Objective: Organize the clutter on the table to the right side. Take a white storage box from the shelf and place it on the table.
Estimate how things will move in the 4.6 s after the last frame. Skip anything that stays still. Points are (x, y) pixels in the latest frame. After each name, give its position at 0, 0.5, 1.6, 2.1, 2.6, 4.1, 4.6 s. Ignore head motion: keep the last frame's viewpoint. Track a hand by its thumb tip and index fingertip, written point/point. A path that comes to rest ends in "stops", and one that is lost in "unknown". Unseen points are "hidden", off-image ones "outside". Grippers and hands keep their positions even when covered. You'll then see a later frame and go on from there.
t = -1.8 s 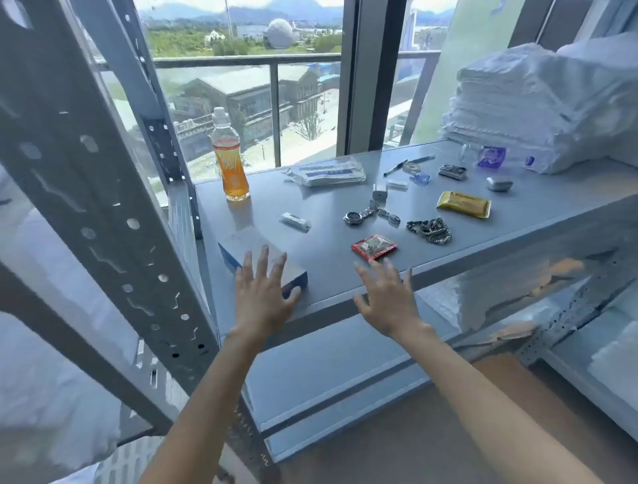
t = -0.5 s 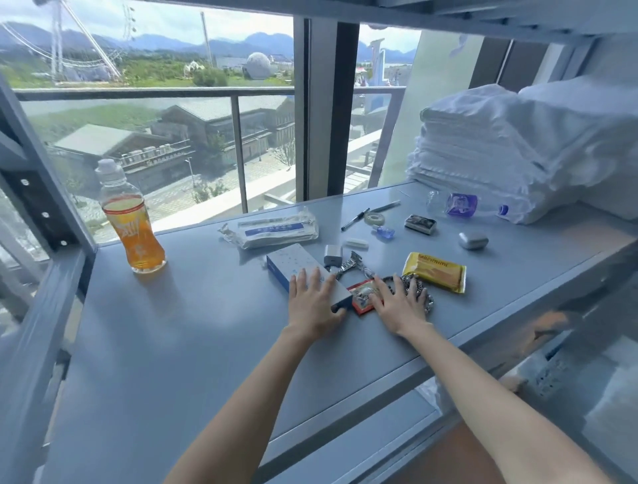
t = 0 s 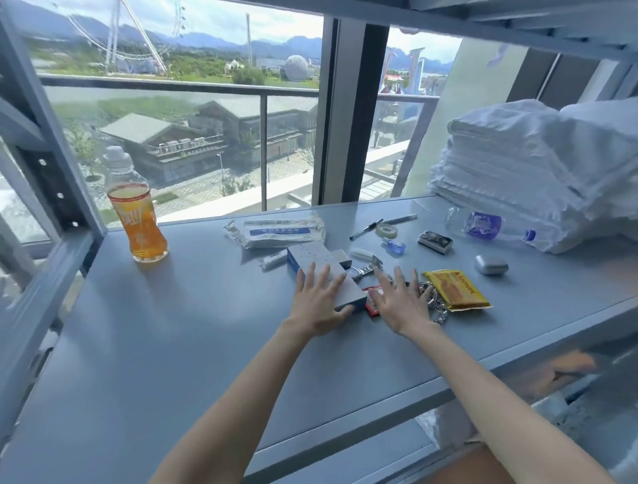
orange drink bottle: (136, 210) (136, 210) (179, 215) (286, 226) (344, 220) hidden hidden
blue and white Anker box: (324, 271) (324, 278) (319, 272) (338, 268) (394, 267) hidden hidden
small red packet: (374, 301) (391, 297) (391, 297) (391, 297) (391, 297) hidden hidden
left hand: (352, 303)/(343, 269) (169, 262)/(131, 226) (198, 199)/(165, 175) (304, 212)/(278, 184) (365, 209)/(343, 186) unknown
right hand: (371, 287)/(376, 267) (249, 279)/(249, 248) (289, 278)/(289, 248) (337, 299)/(326, 277) (394, 296)/(391, 271) unknown

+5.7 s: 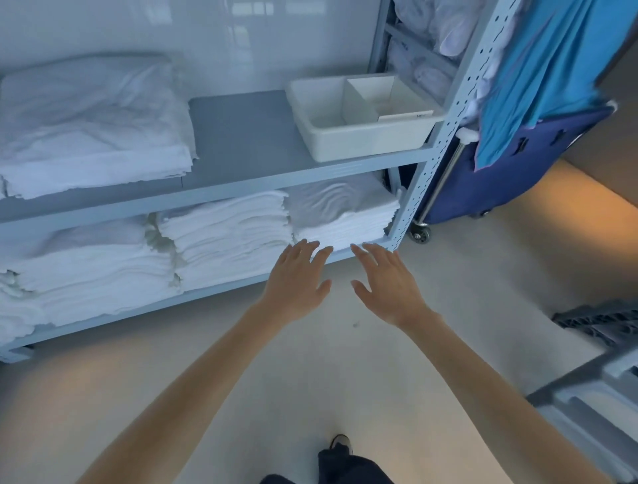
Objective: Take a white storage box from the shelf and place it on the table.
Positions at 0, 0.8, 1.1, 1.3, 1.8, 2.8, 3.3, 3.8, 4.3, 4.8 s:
white cardboard storage box: (389, 100) (389, 100) (389, 100) (389, 100) (389, 100) (390, 99) (383, 72) (342, 71) (297, 168) (315, 441)
left hand: (329, 274)/(329, 239) (386, 168)/(383, 150) (386, 137)/(385, 122) (383, 128)/(382, 115) (387, 111)/(385, 104) (367, 117)/(365, 117) (359, 84)/(356, 80) (331, 103)/(326, 96) (303, 219)/(281, 213) outside
right hand: (354, 278)/(354, 241) (414, 172)/(413, 155) (412, 137)/(410, 123) (414, 130)/(411, 119) (421, 108)/(415, 100) (424, 111)/(416, 105) (419, 80)/(410, 66) (383, 66)/(366, 49) (330, 137)/(305, 125) (280, 332)/(243, 362)

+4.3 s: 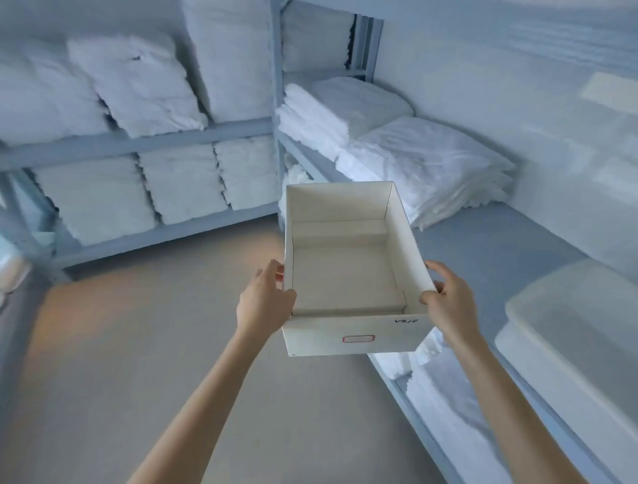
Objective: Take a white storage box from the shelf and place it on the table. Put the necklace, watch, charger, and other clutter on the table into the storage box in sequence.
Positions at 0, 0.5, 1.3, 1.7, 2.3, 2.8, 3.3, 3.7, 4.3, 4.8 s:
white cardboard storage box: (351, 271) (68, 324) outside outside outside outside outside outside outside outside
left hand: (285, 291)/(285, 270) outside outside outside outside outside unknown
right hand: (429, 299)/(417, 262) (168, 293)/(143, 270) outside outside outside outside outside outside outside outside

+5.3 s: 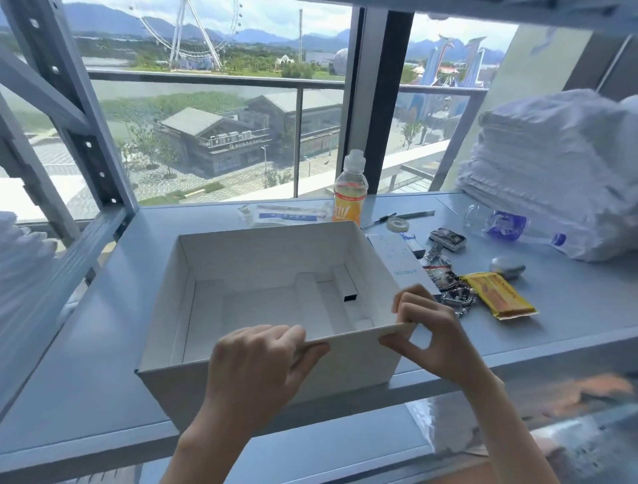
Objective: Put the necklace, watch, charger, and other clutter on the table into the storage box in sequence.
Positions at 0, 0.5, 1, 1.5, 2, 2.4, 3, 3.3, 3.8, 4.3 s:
white cardboard storage box: (274, 317) (289, 308) stops
silver chain necklaces: (457, 297) (457, 297) (457, 297) (444, 304) (457, 283) (436, 213) (360, 142) (338, 186) (340, 269) (341, 292)
left hand: (321, 336)/(278, 360) (334, 326)/(291, 346) (432, 297)/(418, 301) (434, 287)/(421, 296) (402, 288)/(376, 311) (328, 288)/(297, 314) (334, 313)/(286, 330) (331, 312)/(288, 326) (351, 344)/(295, 335) (318, 295)/(293, 301)
right hand: (378, 329)/(410, 331) (387, 321)/(408, 325) (477, 303)/(472, 301) (439, 301)/(436, 285) (450, 254)/(453, 249) (436, 180)/(438, 175) (366, 89)/(363, 87) (346, 150)/(347, 149) (326, 245)/(333, 241) (347, 249)/(340, 250)

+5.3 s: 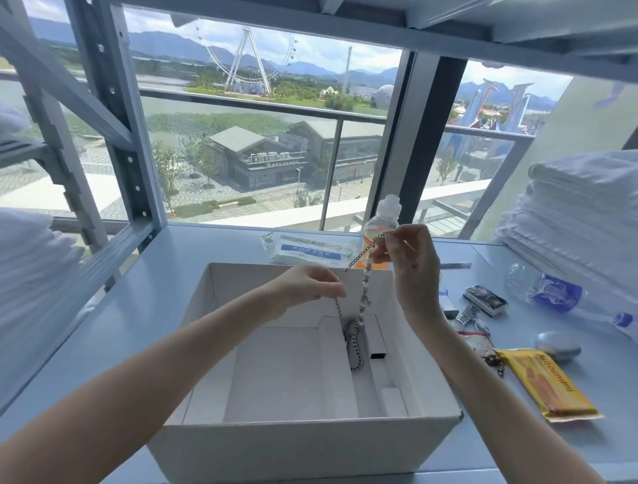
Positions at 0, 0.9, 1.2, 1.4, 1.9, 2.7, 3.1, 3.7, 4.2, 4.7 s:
silver chain necklaces: (359, 294) (322, 275) (316, 253) (328, 273) (338, 267) (357, 329) (354, 344) (355, 348) (357, 356) (357, 353)
left hand: (345, 291)/(342, 293) (276, 213)/(280, 216) (303, 232)/(293, 238) (330, 264)/(330, 264) (299, 266)/(311, 264) (289, 280)/(274, 264) (277, 271)/(268, 271) stops
right hand: (389, 235)/(391, 235) (336, 316)/(346, 297) (345, 261)/(343, 274) (354, 252)/(353, 264) (368, 245)/(361, 254) (358, 292)/(362, 287) (352, 315)/(355, 311) (358, 339)/(357, 323) (352, 342)/(348, 338) (354, 313)/(349, 312)

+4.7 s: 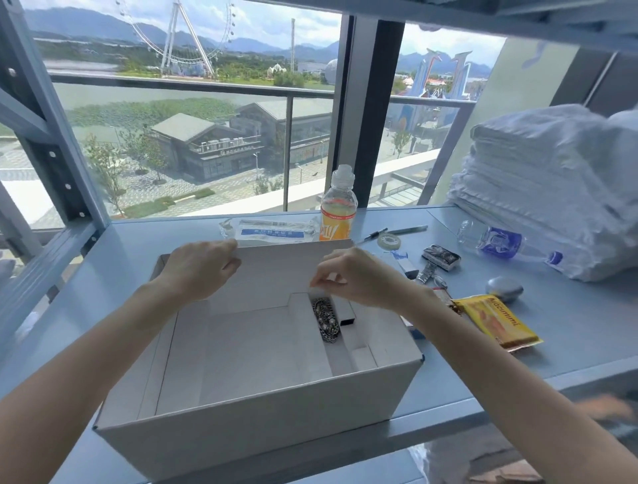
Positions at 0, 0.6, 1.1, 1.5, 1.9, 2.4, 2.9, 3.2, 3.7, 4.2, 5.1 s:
dark bead bracelet: hidden (444, 325) (437, 291) (315, 290) (330, 303) (319, 301) (328, 323) (324, 311) stops
silver metal wristwatch: (430, 274) (430, 274) (430, 274) (430, 274) (430, 274) (430, 274) (430, 274) (430, 274) (430, 274) (427, 276) (453, 248)
left hand: (238, 253)/(226, 255) (237, 253)/(225, 256) (236, 252)/(225, 254) (237, 252)/(226, 252) (237, 253)/(228, 253) (237, 252)/(228, 252) (237, 252)/(226, 251) (261, 253)/(251, 247) (305, 249)/(293, 256) (300, 250)/(288, 254) (295, 247)/(280, 249)
right hand: (319, 283)/(313, 284) (439, 317)/(431, 316) (437, 277)/(435, 267) (327, 264)/(321, 260) (329, 282)/(323, 285) (328, 274)/(317, 282) (328, 313)/(318, 318) (362, 274)/(351, 272) (438, 266)/(430, 265) (435, 272)/(430, 265) (457, 239)/(449, 230)

